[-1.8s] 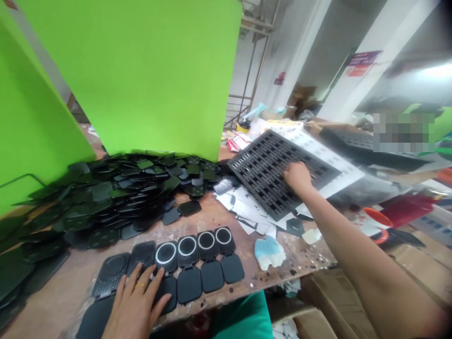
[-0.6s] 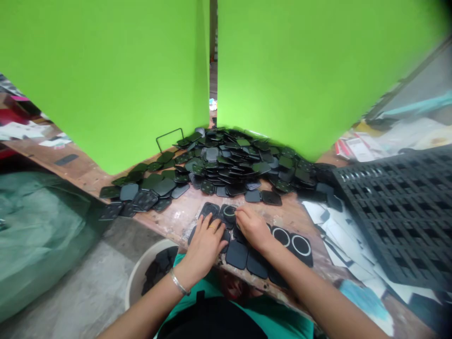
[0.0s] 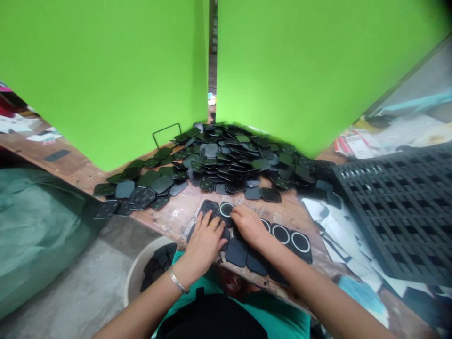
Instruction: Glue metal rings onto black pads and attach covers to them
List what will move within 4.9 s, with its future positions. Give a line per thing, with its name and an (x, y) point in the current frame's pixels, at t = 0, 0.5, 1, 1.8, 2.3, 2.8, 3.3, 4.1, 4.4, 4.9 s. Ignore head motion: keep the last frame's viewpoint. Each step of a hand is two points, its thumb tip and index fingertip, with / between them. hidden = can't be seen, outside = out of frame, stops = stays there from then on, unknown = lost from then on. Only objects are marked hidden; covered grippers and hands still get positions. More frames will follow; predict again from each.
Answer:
metal ring: hidden hidden hidden (306, 195) (209, 205) (208, 209) (210, 205) stops
left hand: (223, 238)/(225, 223) (219, 230)/(220, 219) (216, 227)/(217, 216) (208, 227)/(208, 215) (203, 234)/(205, 221) (202, 234)/(205, 221) (207, 224)/(208, 210) (286, 264)/(281, 269) (279, 260)/(276, 265) (272, 259)/(272, 264)
right hand: (232, 216)/(230, 220) (327, 201)/(321, 200) outside (317, 197)/(316, 197) (217, 207)/(215, 212) (214, 216)/(214, 218) (275, 247)/(266, 244) (344, 232)/(347, 234) (342, 237)/(341, 238) (344, 235)/(341, 239)

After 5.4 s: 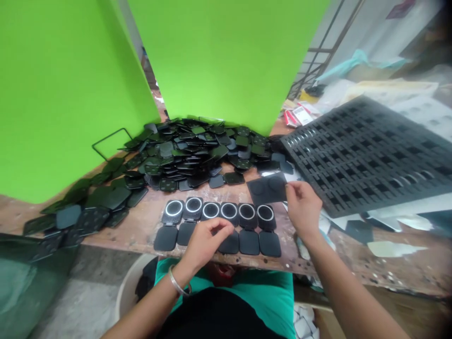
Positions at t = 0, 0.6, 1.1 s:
black cover with embossed circle: (276, 186) (231, 222) (228, 223)
black cover with embossed circle: (258, 192) (222, 246) (223, 248)
left hand: (233, 226)/(233, 229) (222, 225)/(221, 223) (221, 229)/(220, 226)
right hand: (288, 186)/(285, 187) (239, 213)/(241, 215) (231, 216)/(230, 218)

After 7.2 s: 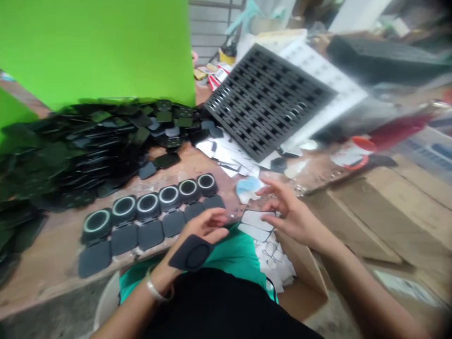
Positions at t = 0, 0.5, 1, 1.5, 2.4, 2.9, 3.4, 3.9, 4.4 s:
metal ring: (97, 220) (97, 220) (97, 220) (95, 229) (129, 221) hidden hidden hidden hidden
black hinged pad: (96, 242) (96, 242) (96, 242) (97, 250) (113, 253) (144, 254) (146, 254) (144, 255) (142, 255)
black cover with embossed circle: (256, 225) (253, 195) (145, 225) (128, 215) (127, 224) (143, 230) (146, 230) (146, 231) (143, 233)
black cover with embossed circle: (192, 253) (169, 255) (119, 282) (98, 284) (47, 301) (97, 279) stops
left hand: (229, 233)/(226, 214) (211, 224)/(206, 208) (142, 237)/(139, 239) (110, 250)/(74, 232) (100, 252)/(119, 228) (143, 244)/(156, 221) (146, 244)/(160, 222) (145, 244)/(159, 222) (143, 239)/(158, 223)
right hand: (263, 216)/(260, 182) (286, 208)/(278, 205) (167, 223)/(165, 200) (139, 205)/(153, 209) (138, 213)/(153, 214) (153, 217)/(173, 220) (155, 219)/(177, 220) (155, 221)/(177, 221) (150, 222)/(174, 222)

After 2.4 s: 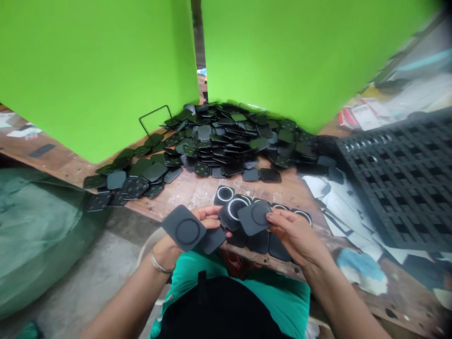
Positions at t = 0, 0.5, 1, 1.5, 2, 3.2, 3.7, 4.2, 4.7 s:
black hinged pad: (223, 226) (244, 247) (246, 248) (246, 248) (246, 248) (246, 246) (246, 246) (252, 252) (238, 223)
black cover with embossed circle: (254, 218) (265, 233) (267, 235) (266, 235) (266, 235) (260, 234) (260, 235) (264, 239) (242, 210)
black cover with embossed circle: (184, 228) (211, 238) (212, 240) (212, 240) (212, 240) (212, 247) (215, 254) (223, 254) (211, 242)
left hand: (223, 222)/(228, 207) (250, 239)/(257, 223) (253, 242)/(259, 226) (253, 242)/(259, 226) (254, 236)/(259, 226) (250, 235)/(255, 226) (249, 236)/(255, 226) (263, 246)/(263, 231) (239, 218)/(239, 206)
right hand: (266, 214)/(266, 219) (277, 228)/(283, 238) (278, 230)/(287, 242) (276, 231)/(285, 242) (276, 231)/(285, 242) (270, 230)/(277, 241) (268, 230)/(279, 240) (272, 218)/(274, 234) (240, 247)/(241, 247)

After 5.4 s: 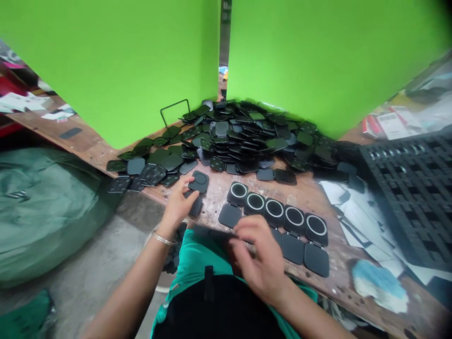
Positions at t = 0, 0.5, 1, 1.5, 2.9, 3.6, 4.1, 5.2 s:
black hinged pad: (197, 192) (185, 187) stops
black hinged pad: (234, 205) (235, 204) (232, 202) (263, 245) (259, 246) (261, 247) (260, 245) (253, 244)
black cover with embossed circle: (214, 232) (267, 215) (280, 226) (287, 238) (282, 241) (282, 240) (281, 238) (268, 237)
left hand: (200, 191)/(196, 179) (235, 213)/(228, 193) (234, 201)/(232, 202) (270, 243)/(271, 238) (267, 245)/(269, 239) (270, 246)/(271, 239) (269, 241)/(268, 237) (261, 238)/(265, 242)
right hand: (239, 238)/(234, 242) (278, 215)/(284, 223) (295, 224)/(299, 233) (299, 234)/(304, 242) (295, 237)/(302, 245) (295, 235)/(303, 245) (291, 235)/(300, 243) (272, 233)/(288, 239)

